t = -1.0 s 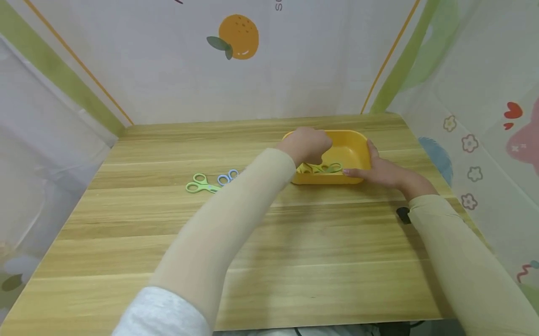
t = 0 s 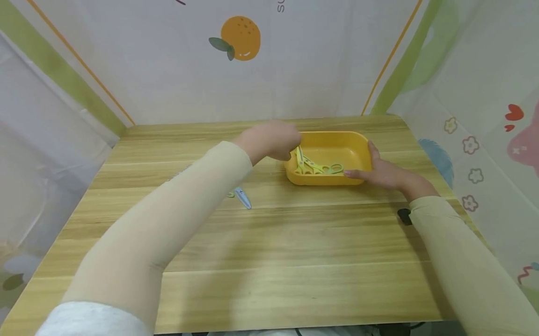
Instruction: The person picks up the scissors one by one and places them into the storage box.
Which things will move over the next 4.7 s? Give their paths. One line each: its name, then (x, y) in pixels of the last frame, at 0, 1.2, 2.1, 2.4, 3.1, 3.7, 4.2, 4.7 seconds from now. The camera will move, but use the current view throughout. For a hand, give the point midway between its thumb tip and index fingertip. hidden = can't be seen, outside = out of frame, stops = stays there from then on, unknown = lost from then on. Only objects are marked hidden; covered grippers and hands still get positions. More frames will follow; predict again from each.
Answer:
blue scissors: (240, 193) (240, 193) (241, 193) (243, 192) (251, 190) (252, 187) (254, 183) (257, 178)
light green scissors: (231, 195) (231, 195) (231, 195) (231, 195) (218, 198) (223, 193) stops
left hand: (281, 151) (228, 177) (228, 188) (229, 188) (238, 189) (240, 186) (241, 183) (242, 180)

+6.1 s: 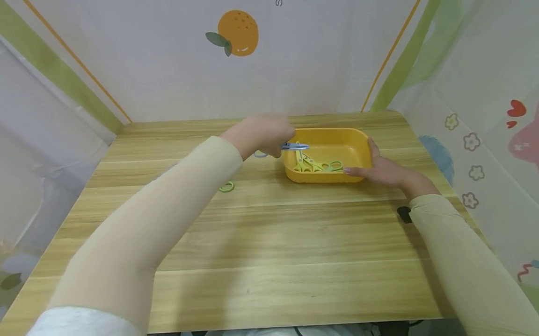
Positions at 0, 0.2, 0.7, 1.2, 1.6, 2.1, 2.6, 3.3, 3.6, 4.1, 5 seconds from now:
blue scissors: (286, 147) (291, 142) (322, 136) (344, 143) (340, 145) (334, 158) stops
left hand: (273, 148) (280, 143) (311, 137) (335, 146) (331, 147) (327, 138) (313, 131) (305, 155) (285, 165) (240, 183) (205, 189)

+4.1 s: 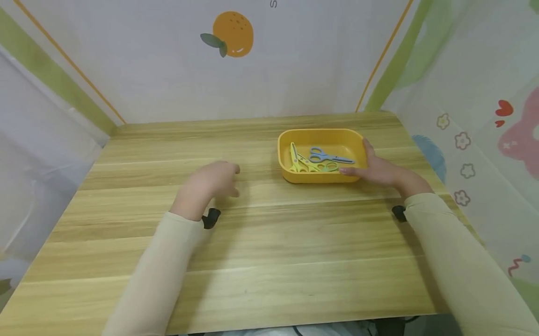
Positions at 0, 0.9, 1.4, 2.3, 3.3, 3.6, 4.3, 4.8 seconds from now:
light green scissors: (209, 184) (210, 187) (209, 188) (215, 176) (254, 145) (274, 140) (307, 134) (320, 139)
left hand: (236, 183) (201, 190) (199, 193) (201, 181) (240, 150) (259, 145) (291, 130) (306, 137)

